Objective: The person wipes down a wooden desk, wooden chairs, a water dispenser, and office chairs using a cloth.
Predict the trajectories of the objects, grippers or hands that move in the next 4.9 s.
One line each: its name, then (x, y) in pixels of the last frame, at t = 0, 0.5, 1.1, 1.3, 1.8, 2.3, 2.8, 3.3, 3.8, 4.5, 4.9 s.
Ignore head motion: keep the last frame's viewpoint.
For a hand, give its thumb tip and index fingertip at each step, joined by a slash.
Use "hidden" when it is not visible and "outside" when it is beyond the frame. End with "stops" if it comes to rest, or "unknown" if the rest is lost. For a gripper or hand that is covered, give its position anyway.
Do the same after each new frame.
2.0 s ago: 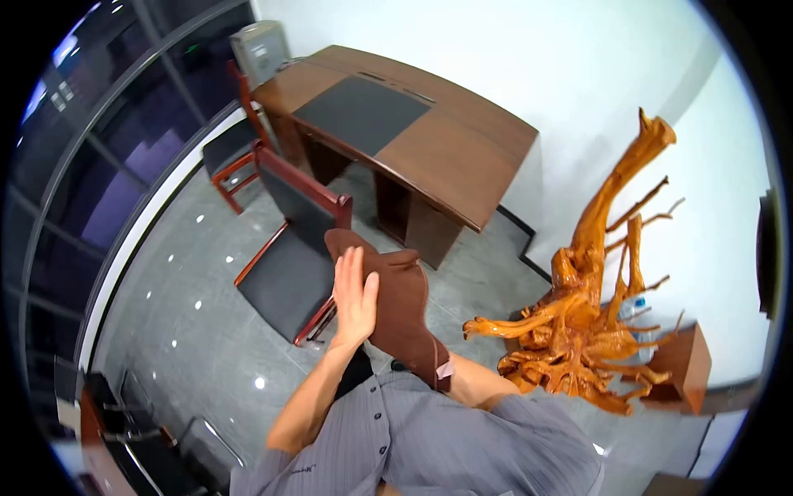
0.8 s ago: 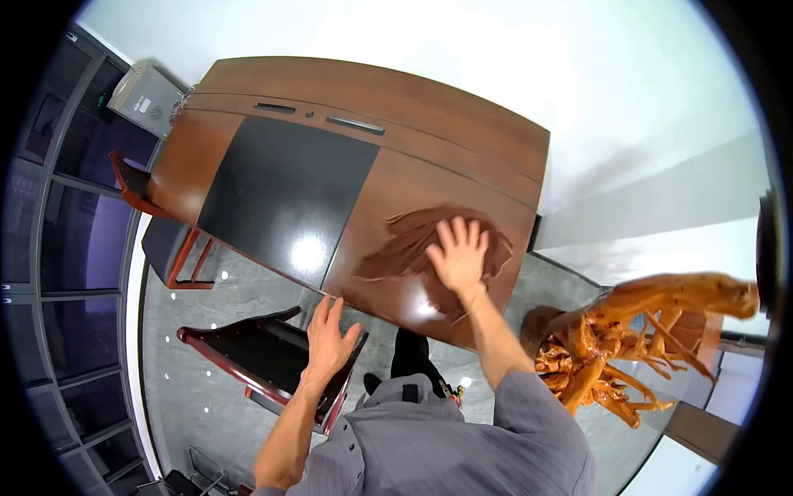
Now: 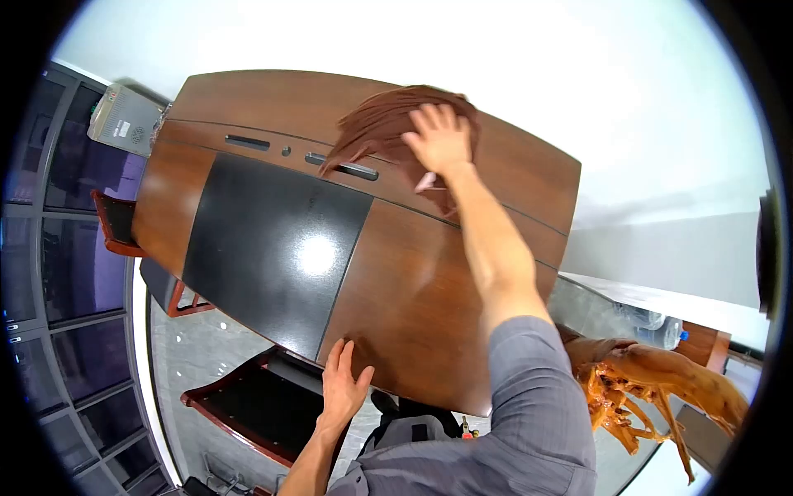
brown cloth: (406, 134) (513, 213) (497, 177) (518, 205) (419, 296) (286, 327) (476, 290) (395, 370) (497, 347) (556, 190) (501, 361)
left hand: (369, 371)/(349, 343) (371, 374)/(356, 347) (367, 365)/(357, 346) (367, 366)/(357, 346) (366, 383)/(351, 361) (325, 396)/(304, 377) (338, 429)/(321, 409) (342, 458)/(331, 439) (384, 423)/(378, 400) (403, 334)/(386, 304) (405, 334)/(384, 307)
right hand: (409, 136)/(417, 112) (448, 244)/(468, 213) (503, 190)/(519, 167) (494, 255)/(510, 224) (404, 306)/(403, 270) (297, 366)/(277, 343) (474, 329)/(471, 301) (362, 389)/(355, 368) (495, 353)/(523, 331) (566, 190)/(568, 191) (513, 353)/(516, 353)

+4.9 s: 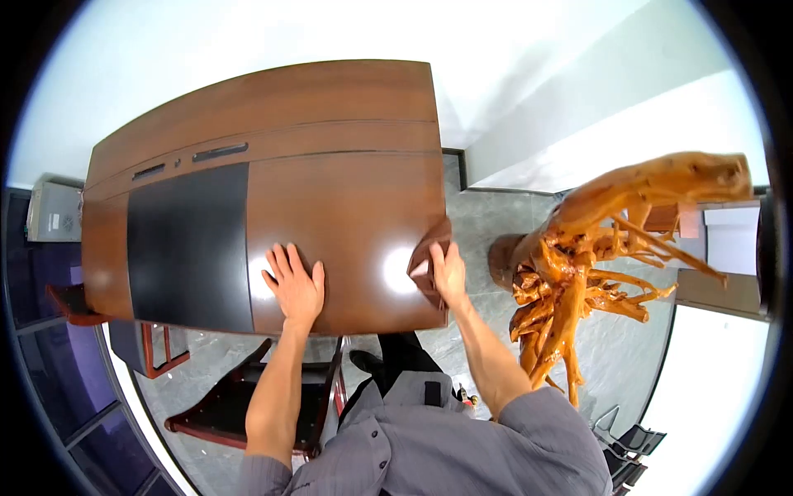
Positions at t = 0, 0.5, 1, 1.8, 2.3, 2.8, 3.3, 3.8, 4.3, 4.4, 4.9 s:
brown cloth: (430, 260) (420, 289) (233, 277) (240, 299) (248, 301) (248, 301) (248, 301) (248, 301) (248, 301) (248, 301) (179, 279)
wooden chair with black padding: (242, 403) (242, 403) (242, 403) (242, 403) (279, 421) (271, 421) (270, 407) (278, 403) (297, 403) stops
left hand: (317, 266)/(288, 247) (270, 343)/(259, 324) (263, 385)/(247, 372) (259, 493)/(246, 491) outside outside outside/(219, 491) (167, 432)/(161, 418) (137, 395)/(133, 380) (132, 386)/(129, 370) (109, 312)/(107, 296)
right hand: (434, 245)/(444, 249) (403, 310)/(421, 289) (225, 310)/(209, 289) (257, 335)/(235, 312) (234, 443)/(216, 430) (223, 442)/(218, 427) (215, 416)/(239, 402) (236, 411)/(242, 404) (237, 395)/(252, 383) (229, 372)/(244, 360) (154, 295)/(156, 281)

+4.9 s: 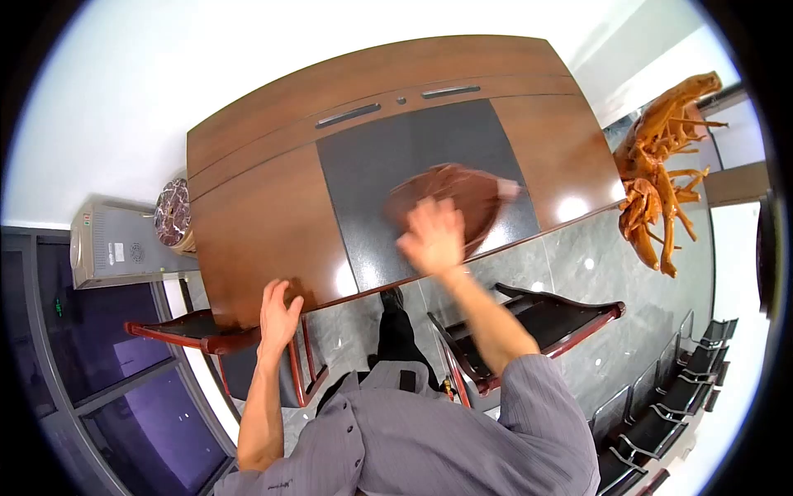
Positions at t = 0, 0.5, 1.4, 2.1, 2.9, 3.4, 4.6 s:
brown cloth: (450, 205) (419, 163) (472, 71) (278, 123) (199, 137) (307, 142) (266, 171)
left hand: (298, 302)/(285, 283) (277, 257)/(264, 243) (266, 188)/(242, 184) (267, 188)/(241, 186) (259, 190)/(239, 187) (226, 258)/(227, 259) (200, 309)/(194, 303)
right hand: (407, 238)/(415, 215) (417, 180)/(418, 162) (462, 83)/(470, 73) (287, 122)/(281, 114) (187, 167)/(184, 157) (304, 156)/(304, 137) (257, 214)/(257, 195)

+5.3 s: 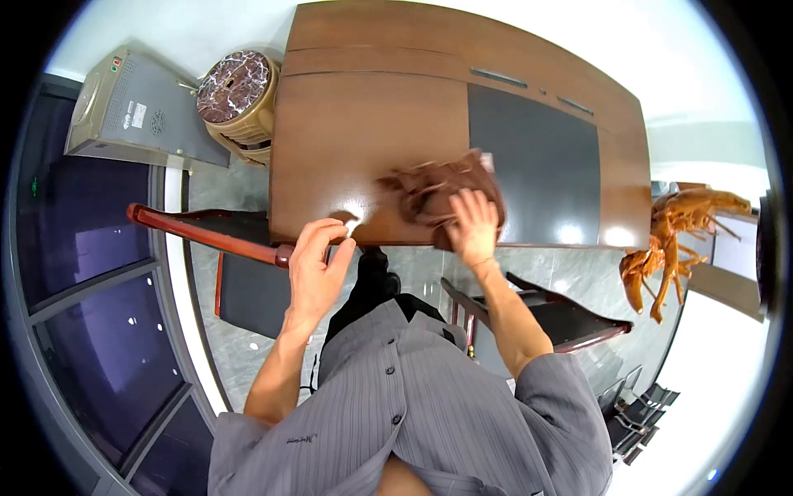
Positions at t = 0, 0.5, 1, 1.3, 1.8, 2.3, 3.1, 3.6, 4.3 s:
brown cloth: (446, 196) (531, 233) (353, 236) (424, 252) (386, 226) (426, 235) (569, 378) (617, 343) (568, 349)
left hand: (349, 245)/(343, 232) (384, 331)/(382, 319) (392, 317)/(395, 309) (452, 252)/(456, 228) (459, 233)/(466, 206) (454, 231)/(466, 206) (554, 334)/(552, 315) (565, 358)/(568, 336) (587, 343)/(579, 326)
right hand: (449, 225)/(454, 197) (498, 228)/(513, 227) (349, 270)/(347, 258) (434, 253)/(429, 237) (398, 222)/(389, 219) (436, 238)/(426, 229) (534, 374)/(537, 377) (617, 340)/(624, 339) (574, 340)/(574, 340)

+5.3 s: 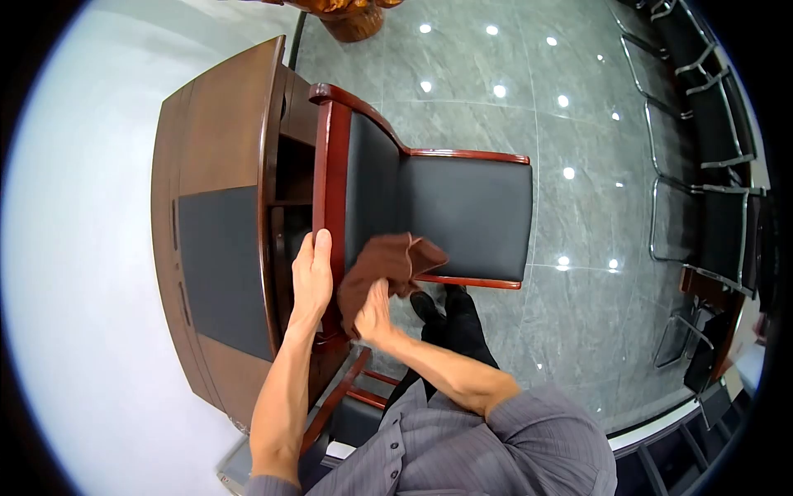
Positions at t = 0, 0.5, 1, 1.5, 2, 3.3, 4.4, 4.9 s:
brown cloth: (384, 273) (368, 243) (406, 174) (427, 162) (515, 170) (445, 226) (400, 345) (406, 396)
left hand: (321, 230)/(326, 237) (317, 231)/(319, 231) (344, 240)/(333, 234) (335, 245)/(324, 235) (335, 238)/(320, 234) (337, 239)/(319, 230) (348, 267)/(328, 256) (380, 428)/(378, 423)
right hand: (348, 299)/(353, 274) (339, 289)/(342, 255) (407, 170)/(409, 159) (412, 175)/(405, 161) (504, 170)/(508, 157) (451, 230)/(444, 222) (390, 343)/(392, 327) (389, 377)/(384, 390)

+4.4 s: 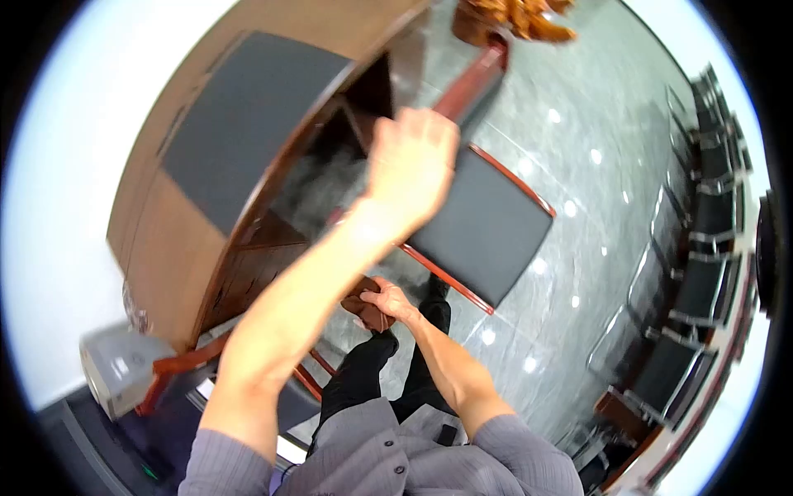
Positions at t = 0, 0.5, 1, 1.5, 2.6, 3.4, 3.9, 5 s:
brown cloth: (368, 304) (358, 359) (275, 413) (214, 424) (131, 424) (176, 437) (191, 469) (173, 399)
left hand: (445, 163)/(438, 139) (314, 382)/(311, 376) (255, 417)/(264, 397) (198, 430)/(204, 416) (197, 401)/(202, 396) (178, 448)/(179, 444) (170, 450)/(176, 452) (169, 395)/(169, 399)
right hand: (362, 294)/(368, 282) (354, 327)/(334, 341) (269, 418)/(262, 411) (199, 422)/(193, 411) (140, 424)/(138, 428) (160, 428)/(168, 427) (176, 466)/(175, 466) (153, 401)/(153, 392)

